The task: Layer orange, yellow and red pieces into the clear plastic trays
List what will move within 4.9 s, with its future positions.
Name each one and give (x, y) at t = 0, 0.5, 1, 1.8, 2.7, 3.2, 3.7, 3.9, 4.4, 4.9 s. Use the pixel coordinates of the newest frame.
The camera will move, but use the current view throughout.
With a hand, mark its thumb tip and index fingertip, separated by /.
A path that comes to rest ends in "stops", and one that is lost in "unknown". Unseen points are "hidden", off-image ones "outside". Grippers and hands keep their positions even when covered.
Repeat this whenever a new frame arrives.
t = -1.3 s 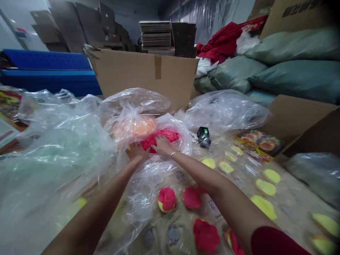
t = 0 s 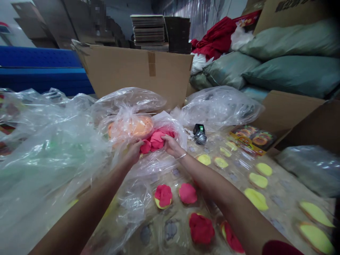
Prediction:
bunch of red pieces: (150, 145) (160, 167) (193, 227) outside outside outside outside outside (221, 252) (227, 252)
red flower-shaped piece: hidden hidden hidden hidden hidden hidden hidden (267, 216) (231, 189) (235, 192)
right hand: (160, 138)/(159, 138) (169, 163)/(166, 158) (213, 233)/(209, 234) outside outside outside unknown

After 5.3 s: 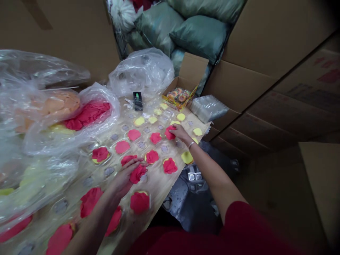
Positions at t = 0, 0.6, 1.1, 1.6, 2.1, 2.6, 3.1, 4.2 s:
bunch of red pieces: (138, 173) (139, 167) (162, 168) (168, 173) (189, 157) (184, 159) (186, 161) hidden
left hand: (140, 163)/(142, 160) (138, 164)/(138, 152) (166, 174)/(162, 158) (171, 174)/(167, 170) (189, 160)/(189, 150) (180, 161)/(184, 160) (137, 160)/(140, 156) (29, 115)/(22, 114)
right hand: (170, 131)/(171, 130) (156, 144)/(156, 141) (161, 173)/(164, 171) (170, 171)/(169, 166) (192, 156)/(191, 151) (195, 152)/(193, 151) (200, 140)/(199, 139) (105, 102)/(105, 99)

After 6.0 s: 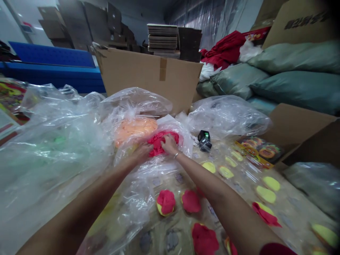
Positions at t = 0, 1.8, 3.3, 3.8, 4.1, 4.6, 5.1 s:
red flower-shaped piece: (265, 215) (265, 215) (265, 215) (265, 215) (262, 204) stops
red flower-shaped piece: hidden hidden (271, 187) (278, 189) (285, 192) stops

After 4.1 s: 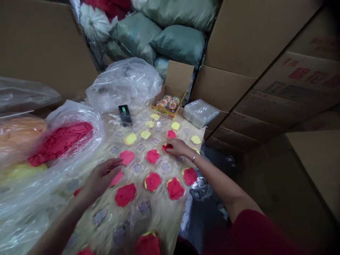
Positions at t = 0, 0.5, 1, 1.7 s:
left hand: (128, 167)/(126, 163) (169, 159)/(168, 154) (168, 158)/(168, 153) (170, 162)/(169, 157)
right hand: (168, 150)/(169, 150) (170, 147)/(168, 146) (170, 142)/(169, 142) (168, 148)/(167, 147)

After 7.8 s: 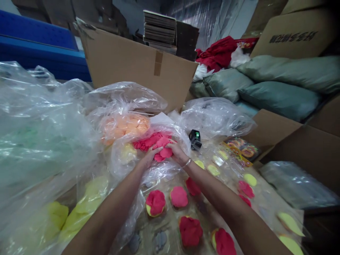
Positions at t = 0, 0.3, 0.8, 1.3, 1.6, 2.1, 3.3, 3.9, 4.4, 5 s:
bunch of red pieces: (163, 149) (160, 144) (164, 169) outside outside outside outside outside outside outside
red flower-shaped piece: hidden hidden hidden hidden hidden (320, 253) (299, 244) stops
red flower-shaped piece: hidden hidden hidden hidden hidden hidden outside (297, 212) (299, 216) (312, 227)
left hand: (163, 147)/(164, 143) (160, 142)/(161, 140) (162, 161)/(165, 159) (219, 242)/(222, 247) outside outside outside/(242, 252) outside outside outside
right hand: (166, 146)/(163, 141) (160, 144)/(159, 135) (174, 175)/(170, 157) outside outside (322, 253)/(317, 253) outside (295, 213)/(286, 203) (300, 214)/(290, 209) outside

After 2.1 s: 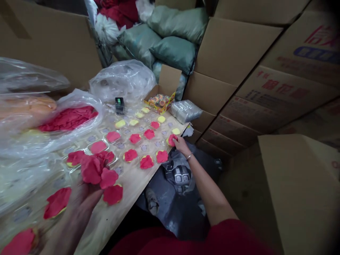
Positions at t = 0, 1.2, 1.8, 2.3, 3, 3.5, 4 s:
bunch of red pieces: (97, 170) (109, 161) (117, 156) (119, 157) (121, 153) (114, 154) (101, 155)
red flower-shaped piece: hidden (142, 161) (175, 127) (176, 129) stops
red flower-shaped piece: hidden hidden hidden hidden hidden (138, 143) (159, 117)
left hand: (93, 168)/(97, 160) (109, 161)/(113, 153) (117, 157)/(120, 150) (118, 157)/(121, 152) (124, 152)/(119, 149) (113, 156)/(113, 152) (101, 156)/(102, 150)
right hand: (174, 139)/(173, 140) (144, 156)/(145, 152) (176, 129)/(174, 126) (178, 129)/(176, 128) (126, 158)/(125, 149) (142, 139)/(144, 140) (158, 112)/(158, 113)

